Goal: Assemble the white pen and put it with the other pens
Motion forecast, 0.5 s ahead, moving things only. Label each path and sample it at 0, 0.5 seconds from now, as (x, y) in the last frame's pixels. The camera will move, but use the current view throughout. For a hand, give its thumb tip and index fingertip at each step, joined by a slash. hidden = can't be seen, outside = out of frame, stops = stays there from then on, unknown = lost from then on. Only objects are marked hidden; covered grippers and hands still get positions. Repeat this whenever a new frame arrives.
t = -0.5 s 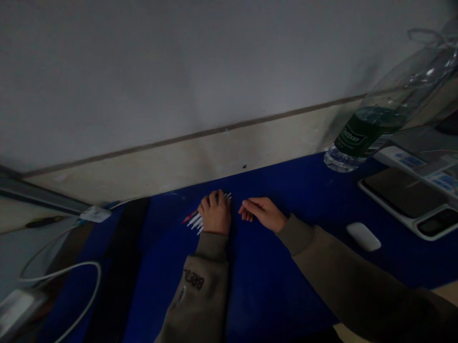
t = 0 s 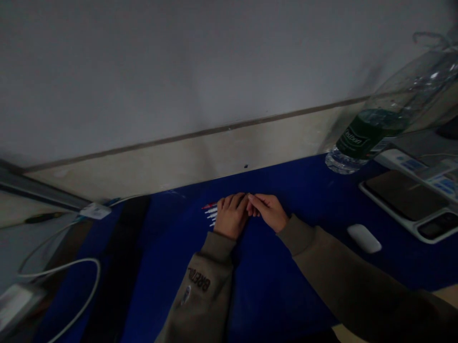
left hand: (249, 210)/(250, 196) (241, 214)/(238, 194)

